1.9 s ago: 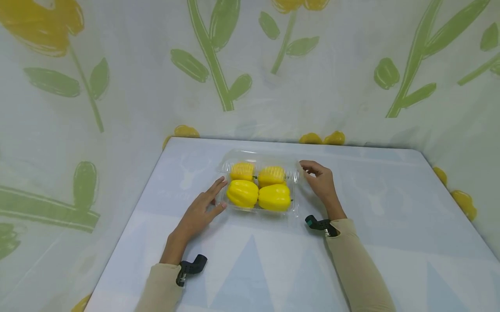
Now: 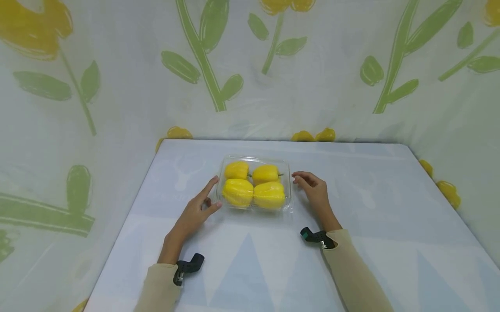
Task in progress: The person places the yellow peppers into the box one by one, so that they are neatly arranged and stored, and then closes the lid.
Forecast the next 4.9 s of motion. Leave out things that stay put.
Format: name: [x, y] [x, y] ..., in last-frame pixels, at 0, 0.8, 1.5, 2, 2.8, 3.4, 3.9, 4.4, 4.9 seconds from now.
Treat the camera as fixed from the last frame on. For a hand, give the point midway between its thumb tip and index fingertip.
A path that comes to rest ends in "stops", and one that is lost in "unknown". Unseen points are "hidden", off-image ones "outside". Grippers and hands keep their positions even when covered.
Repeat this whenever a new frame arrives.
right hand: [294, 176] [293, 193] [292, 201] [290, 206] [288, 212] [290, 210] [289, 206] [292, 196] [292, 198]

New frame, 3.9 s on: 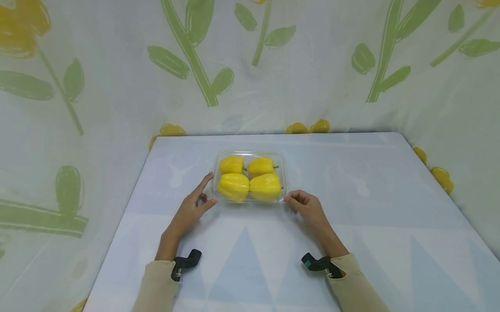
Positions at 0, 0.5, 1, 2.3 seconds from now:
left hand: [212, 187] [212, 187] [203, 185] [210, 199]
right hand: [284, 199] [286, 189] stops

